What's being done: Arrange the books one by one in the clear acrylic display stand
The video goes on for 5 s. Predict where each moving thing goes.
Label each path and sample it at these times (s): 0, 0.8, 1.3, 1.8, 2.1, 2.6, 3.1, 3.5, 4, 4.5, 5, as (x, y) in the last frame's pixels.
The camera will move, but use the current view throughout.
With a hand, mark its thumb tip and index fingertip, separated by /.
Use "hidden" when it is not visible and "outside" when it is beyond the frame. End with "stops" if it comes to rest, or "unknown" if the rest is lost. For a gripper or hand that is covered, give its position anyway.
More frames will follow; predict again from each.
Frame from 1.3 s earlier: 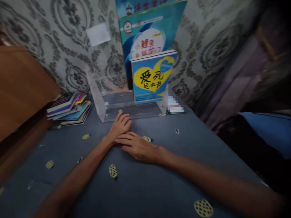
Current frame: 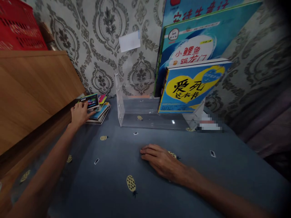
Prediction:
black and blue paperback with Earth cover: (89, 104) (93, 127) (101, 139) (124, 157) (141, 168) (150, 170) (154, 167) (154, 167) (151, 167) (150, 165) (147, 167)
left hand: (94, 111)/(88, 104) (98, 126)/(95, 122) (97, 135)/(95, 127) (117, 150)/(116, 140) (134, 157)/(139, 146) (143, 153)/(148, 137) (142, 153)/(148, 139) (142, 153)/(148, 138) (143, 152)/(146, 139) (143, 151)/(144, 140) (142, 150)/(143, 142)
right hand: (146, 158)/(140, 161) (146, 158)/(140, 160) (145, 159)/(139, 160) (147, 154)/(139, 151) (149, 150)/(141, 150) (146, 154)/(140, 147) (151, 152)/(148, 143) (159, 153)/(157, 143) (159, 152)/(155, 143) (160, 152)/(155, 143) (158, 150)/(153, 142)

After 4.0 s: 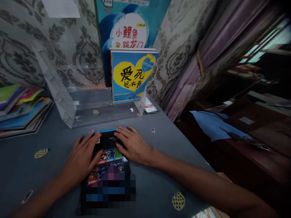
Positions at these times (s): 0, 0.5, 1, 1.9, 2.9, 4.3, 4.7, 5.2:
black and blue paperback with Earth cover: (106, 165) (107, 162) (106, 158) (94, 180) (89, 179) (81, 188) (75, 198) (77, 203)
left hand: (101, 150)/(102, 134) (100, 149)/(101, 136) (99, 148)/(101, 138) (86, 189)/(91, 167) (104, 176)/(100, 163) (109, 200)/(113, 176) (110, 204)/(113, 183) (113, 206)/(112, 187)
right hand: (116, 144)/(112, 135) (117, 143)/(112, 135) (115, 141)/(111, 135) (109, 173)/(103, 161) (112, 164)/(114, 151) (121, 179)/(107, 173) (120, 197)/(112, 187) (120, 213)/(115, 193)

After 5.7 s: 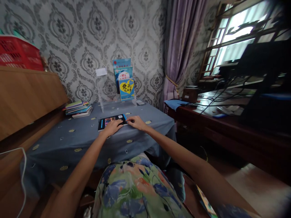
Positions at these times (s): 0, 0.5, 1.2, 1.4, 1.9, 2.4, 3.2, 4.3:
left hand: (122, 125)/(123, 122) (105, 128)/(105, 124) (110, 126)/(108, 124) (110, 126)/(108, 125) (121, 127)/(121, 126) (122, 125)/(123, 122) (124, 123)/(122, 122) (118, 127)/(120, 125)
right hand: (128, 122)/(125, 122) (129, 122)/(125, 121) (115, 126)/(114, 127) (115, 126)/(116, 127) (123, 121)/(124, 118) (124, 120)/(124, 117) (128, 119)/(124, 119) (128, 126)/(124, 126)

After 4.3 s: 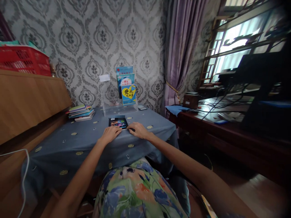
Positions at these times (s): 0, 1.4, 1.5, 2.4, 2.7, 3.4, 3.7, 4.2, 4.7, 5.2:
left hand: (120, 131)/(122, 129) (112, 123)/(113, 121) (112, 123)/(113, 121) (115, 120)/(115, 119) (123, 123)/(123, 120) (130, 123)/(130, 122) (128, 118)/(128, 122) (128, 125)/(128, 122) (119, 124)/(118, 124) (121, 122)/(119, 125)
right hand: (129, 130)/(126, 130) (117, 127)/(113, 127) (121, 125)/(117, 125) (130, 120)/(127, 118) (131, 120)/(128, 120) (132, 116)/(128, 116) (132, 116)/(130, 118) (135, 123)/(131, 121) (132, 122)/(130, 121) (128, 121)/(125, 121)

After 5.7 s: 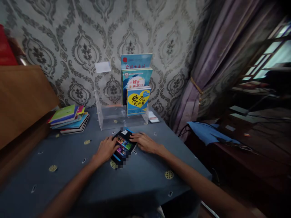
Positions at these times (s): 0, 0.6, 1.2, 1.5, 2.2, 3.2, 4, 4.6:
black and blue paperback with Earth cover: (123, 147) (129, 137) (130, 144) (127, 144) (128, 144) (129, 127) stops
left hand: (118, 144)/(118, 141) (119, 139)/(125, 131) (123, 137)/(124, 133) (122, 138)/(124, 134) (119, 135)/(120, 129) (123, 132)/(118, 124) (123, 133)/(119, 124) (123, 133)/(122, 127)
right hand: (138, 143)/(128, 141) (129, 141)/(124, 134) (138, 146)/(136, 138) (139, 163)/(134, 152) (134, 151)/(133, 142) (139, 133)/(138, 131) stops

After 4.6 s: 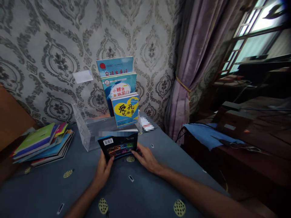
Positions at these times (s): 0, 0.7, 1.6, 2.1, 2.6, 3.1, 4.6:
black and blue paperback with Earth cover: (119, 146) (128, 167) (128, 167) (122, 169) (114, 170) stops
left hand: (112, 155)/(110, 146) (111, 161)/(120, 157) (115, 154)/(120, 149) (126, 150)/(125, 151) (134, 156)/(130, 153) (132, 154)/(130, 156) (135, 156)/(135, 150)
right hand: (133, 150)/(131, 149) (129, 155)/(123, 151) (133, 152)/(132, 145) (136, 146)/(131, 140) (138, 145)/(132, 142) (138, 145)/(132, 141) (137, 154)/(138, 157)

